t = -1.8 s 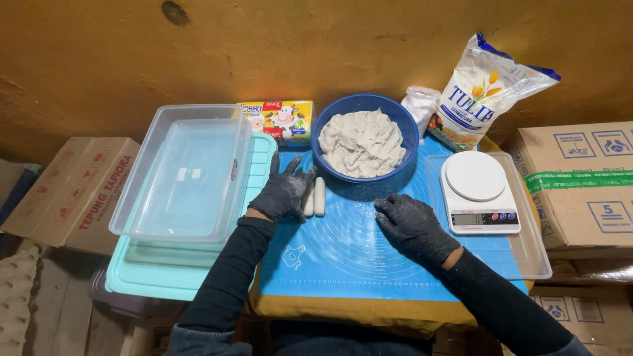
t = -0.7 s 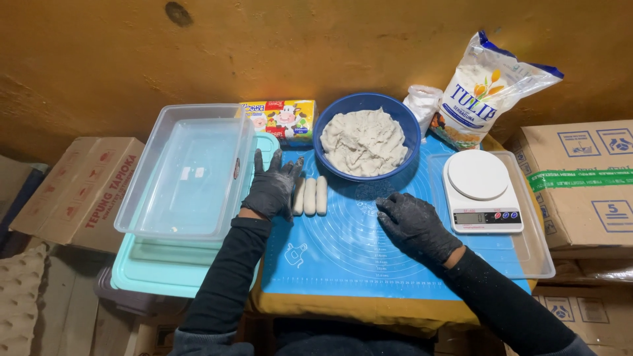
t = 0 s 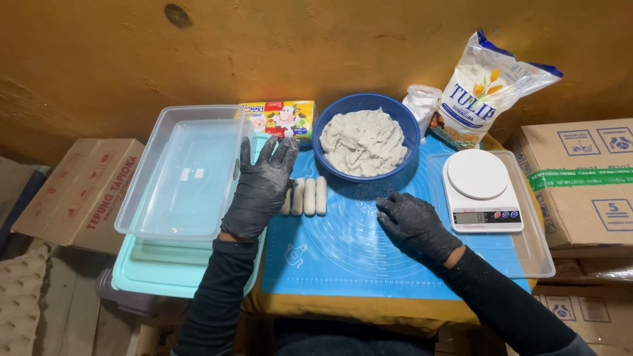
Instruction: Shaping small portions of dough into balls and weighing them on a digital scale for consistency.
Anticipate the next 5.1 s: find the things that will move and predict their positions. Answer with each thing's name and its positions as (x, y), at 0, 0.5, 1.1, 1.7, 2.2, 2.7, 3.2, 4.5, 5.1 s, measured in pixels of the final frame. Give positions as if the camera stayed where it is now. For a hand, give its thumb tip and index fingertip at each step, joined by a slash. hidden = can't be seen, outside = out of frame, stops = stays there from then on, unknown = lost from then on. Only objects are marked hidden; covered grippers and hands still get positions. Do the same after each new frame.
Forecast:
left hand: (296, 190)/(298, 143) (331, 176)/(330, 152) (363, 161)/(363, 137) (365, 162)/(363, 138) (384, 188)/(358, 138) (383, 188)/(357, 137) (382, 190)/(355, 137) stops
right hand: (378, 214)/(379, 210) (386, 208)/(388, 200) (414, 185)/(416, 177) (382, 116)/(381, 108) (359, 123)/(373, 116) (365, 129)/(375, 122) (372, 120)/(380, 119) (370, 122)/(378, 126) (380, 125)/(394, 112)

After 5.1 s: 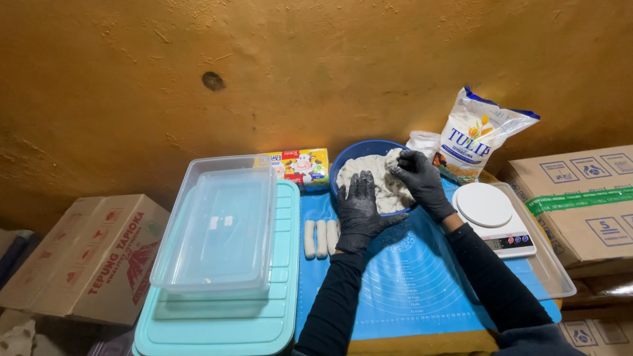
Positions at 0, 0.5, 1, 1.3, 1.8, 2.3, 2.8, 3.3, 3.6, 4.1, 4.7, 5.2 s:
small lump of dough: (394, 158) (388, 182) (389, 185) (385, 187) (384, 196) (389, 193) (474, 171) (479, 190) (479, 193) (483, 194) (483, 194) (477, 187)
left hand: (403, 222)/(368, 174) (404, 220)/(375, 172) (404, 219)/(371, 178) (388, 193)/(371, 165) (383, 191)/(377, 179) (381, 192)/(373, 185) (390, 199)/(384, 187) (392, 199)/(387, 183) (392, 199)/(386, 183) (391, 199)/(386, 181) (392, 199)/(383, 181) (399, 197)/(394, 181)
right hand: (391, 166)/(402, 154) (386, 188)/(386, 181) (386, 194)/(393, 170) (391, 193)/(395, 173) (385, 203)/(387, 180) (396, 194)/(401, 181) (471, 179)/(472, 160) (474, 197)/(486, 180) (488, 187)/(492, 176) (541, 163)/(536, 166) (511, 168)/(515, 169) (472, 193)/(483, 179)

